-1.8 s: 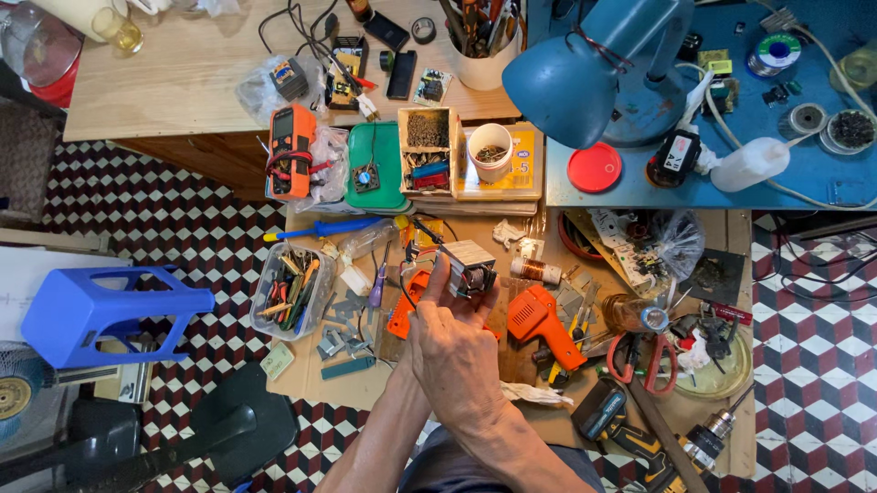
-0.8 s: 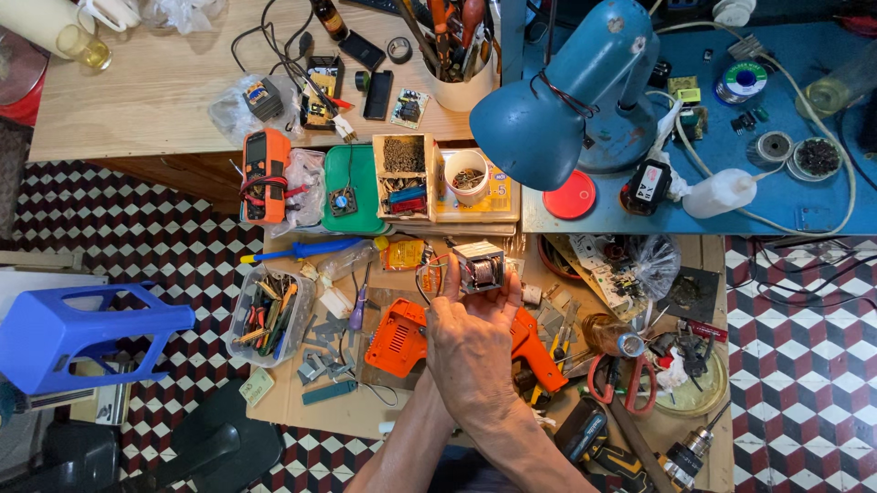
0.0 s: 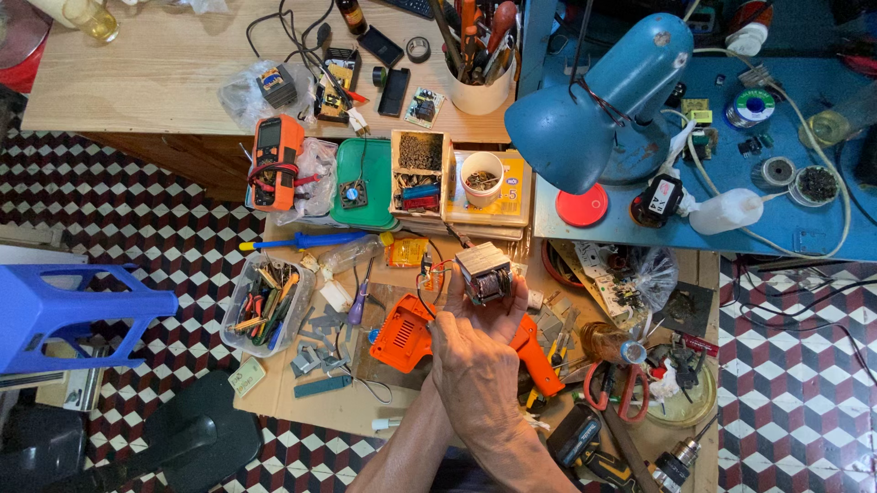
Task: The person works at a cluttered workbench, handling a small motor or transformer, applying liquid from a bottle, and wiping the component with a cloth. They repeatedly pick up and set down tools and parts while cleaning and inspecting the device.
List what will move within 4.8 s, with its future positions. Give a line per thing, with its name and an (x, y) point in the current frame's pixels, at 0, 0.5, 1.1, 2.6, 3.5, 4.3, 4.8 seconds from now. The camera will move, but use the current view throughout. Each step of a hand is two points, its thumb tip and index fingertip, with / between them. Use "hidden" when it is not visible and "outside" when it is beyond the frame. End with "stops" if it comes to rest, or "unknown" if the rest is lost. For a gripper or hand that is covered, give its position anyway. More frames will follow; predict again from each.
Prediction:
small metal transformer with wires and soldering tip: (485, 273) (480, 279) (471, 290) (341, 346) (384, 339) stops
left hand: (455, 277)/(488, 263) (442, 283)/(466, 268) (434, 294)/(466, 278) (353, 359)/(344, 329) (399, 352)/(371, 325) stops
right hand: (439, 334)/(445, 331) (428, 344)/(439, 348) (412, 370)/(421, 361) (352, 417)/(359, 404) (430, 395)/(438, 386) stops

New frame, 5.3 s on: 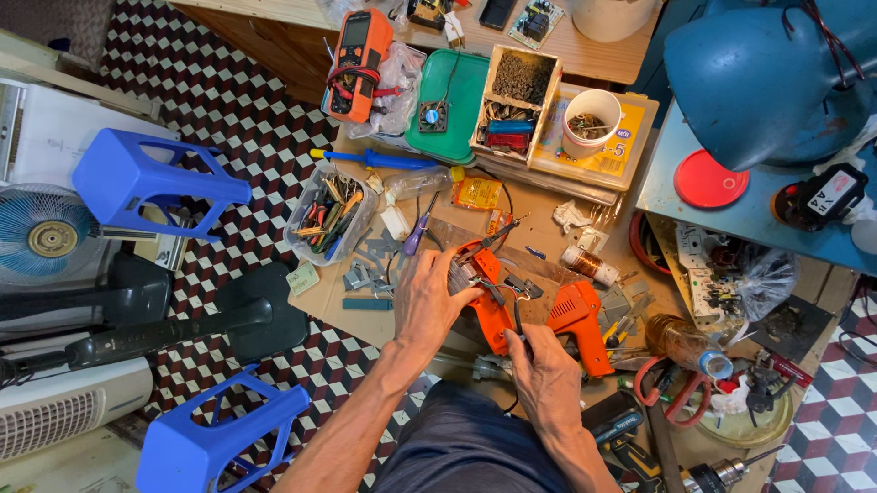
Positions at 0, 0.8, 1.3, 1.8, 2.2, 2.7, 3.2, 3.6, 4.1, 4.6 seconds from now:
orange soldering gun casing half (vented outer cover): (580, 315) (580, 315) (580, 315) (580, 315) (580, 315) (580, 315) (580, 315) (580, 315) (600, 324) (594, 324)
white wiping cloth: (527, 376) (527, 376) (527, 376) (527, 376) (527, 376) (527, 376) (612, 402) (590, 454) (559, 450) (563, 431)
left hand: (478, 296)/(456, 251) (424, 312)/(396, 266) (452, 330)/(414, 264) (426, 320)/(393, 279) (523, 420)/(534, 411) (480, 405)/(488, 387) (597, 436)/(599, 426) (599, 455)/(601, 455) (566, 435)/(569, 424) (581, 428)/(568, 417)
right hand: (511, 337)/(516, 330) (504, 337)/(514, 332) (496, 352)/(511, 341) (575, 374)/(588, 365) (623, 364)/(627, 363) (550, 393)/(554, 384) (597, 462)/(610, 465) (611, 453)/(606, 440) (607, 362)/(636, 346) (603, 353)/(633, 328)

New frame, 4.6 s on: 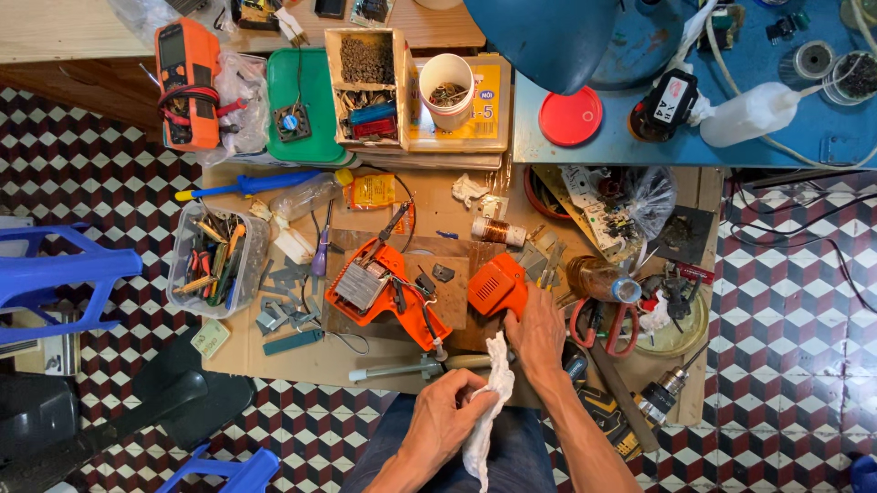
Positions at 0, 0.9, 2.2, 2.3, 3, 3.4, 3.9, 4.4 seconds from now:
orange soldering gun casing half (vented outer cover): (499, 288) (570, 317) (554, 347) (556, 355) (565, 353) (558, 345) (557, 343) (551, 338)
white wiping cloth: (489, 404) (530, 281) (528, 319) (538, 327) (547, 318) (503, 267) (541, 303) (540, 288)
left hand: (493, 399)/(482, 391) (526, 296)/(521, 282) (521, 328)/(536, 323) (531, 351)/(539, 331) (539, 328)/(542, 316) (485, 270)/(490, 267) (525, 335)/(535, 308) (527, 328)/(535, 290)
right hand: (510, 314)/(529, 282) (567, 373)/(600, 350) (541, 429)/(579, 397) (540, 431)/(576, 400) (562, 428)/(584, 404) (556, 421)/(592, 390) (536, 405)/(567, 376) (544, 402)/(567, 376)

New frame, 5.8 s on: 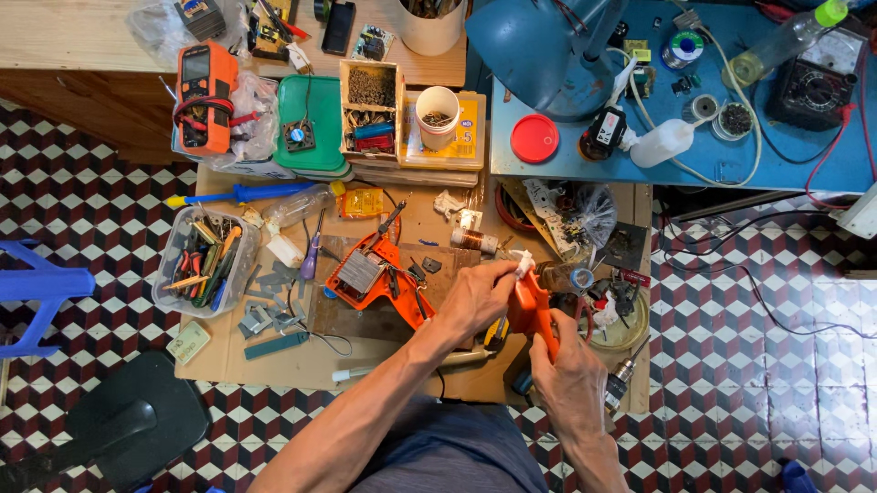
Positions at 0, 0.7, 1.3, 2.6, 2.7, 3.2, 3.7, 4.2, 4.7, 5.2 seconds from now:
orange soldering gun casing half (vented outer cover): (533, 308) (526, 303) (534, 300) (533, 366) (534, 363) (537, 381) (528, 404) (507, 363) (464, 329) (456, 321)
white wiping cloth: (525, 264) (513, 260) (502, 274) (509, 323) (511, 316) (518, 334) (508, 358) (429, 387) (362, 369) (357, 352)
left hand: (512, 274)/(522, 266) (510, 298)/(512, 265) (496, 302)/(496, 280) (510, 325)/(508, 320) (510, 321)/(508, 316) (503, 342)/(511, 331) (509, 365)/(511, 362) (423, 394)/(429, 375) (357, 366)/(364, 354) (351, 349)/(350, 336)
right hand: (542, 341)/(551, 316) (529, 339)/(542, 311) (532, 329)/(554, 306) (538, 400)/(556, 372) (544, 399)/(558, 374) (560, 418)/(567, 392) (566, 426)/(570, 398) (531, 380)/(539, 361) (481, 339)/(488, 325) (497, 262)/(504, 239)

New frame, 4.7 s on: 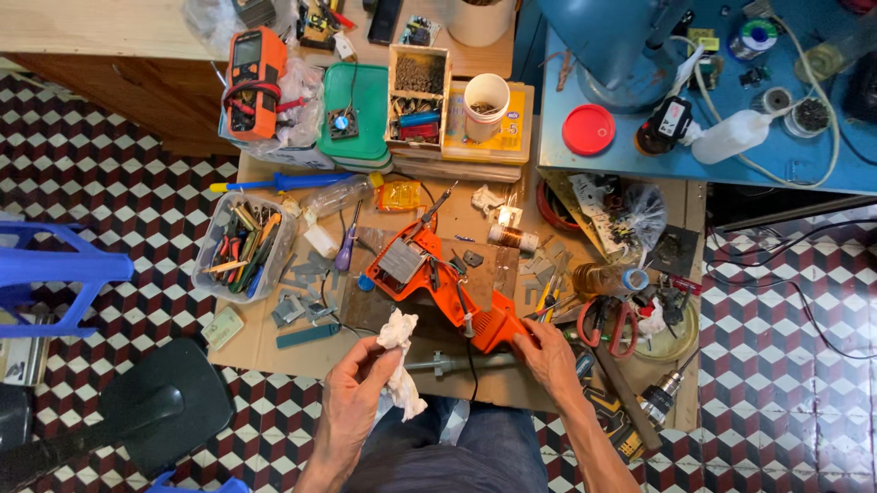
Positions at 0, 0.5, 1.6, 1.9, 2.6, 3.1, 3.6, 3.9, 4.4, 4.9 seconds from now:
white wiping cloth: (399, 359) (393, 341) (549, 301) (541, 315) (533, 320) (529, 323) (529, 324) (528, 327) (531, 325) (537, 320)
left hand: (394, 355)/(401, 343) (388, 338)/(387, 324) (473, 233)/(478, 226) (468, 226)/(472, 224) (479, 208)/(487, 197) (471, 226)/(479, 217) (462, 229)/(469, 218) (474, 228)/(475, 221) (480, 223)/(482, 215) (484, 208)/(489, 204)
right hand: (517, 336)/(525, 322) (537, 258)/(546, 234) (554, 301)/(554, 287) (550, 310)/(558, 301) (541, 315)/(548, 309) (537, 317)/(544, 312) (537, 320)/(543, 313) (537, 322)/(544, 316) (538, 322)/(546, 314) (544, 316)/(553, 307)

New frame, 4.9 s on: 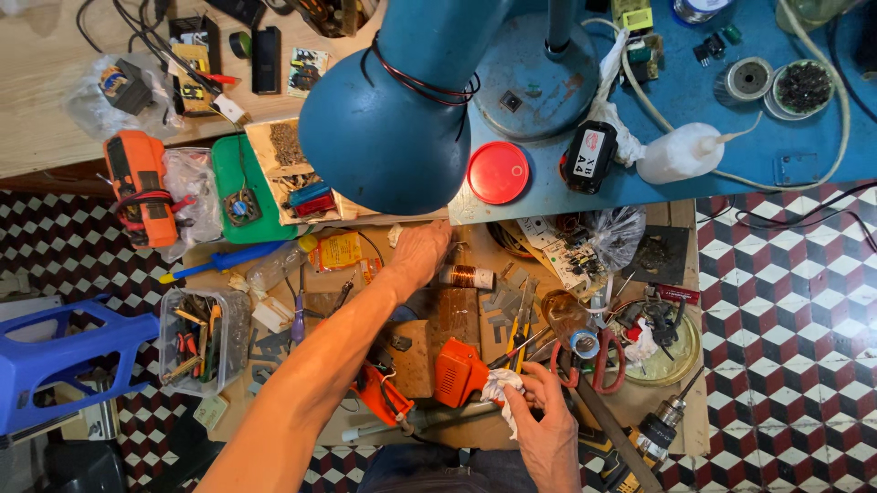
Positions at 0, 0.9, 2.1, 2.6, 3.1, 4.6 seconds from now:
white wiping cloth: (504, 393) (509, 415) (482, 409) (484, 414) (482, 456) (527, 381)
E-shaped metal lamination plate: hidden (482, 422) (476, 444) (473, 457) (347, 425) hidden
left hand: (436, 242)/(442, 235) (474, 426)/(470, 406) (462, 450)/(464, 428) (465, 470)/(468, 446) (338, 428)/(348, 418) (453, 258)/(462, 251)
right hand: (510, 390)/(526, 366) (506, 416)/(528, 382) (482, 417)/(489, 424) (497, 421)/(488, 418) (481, 453)/(482, 437) (528, 382)/(528, 364)

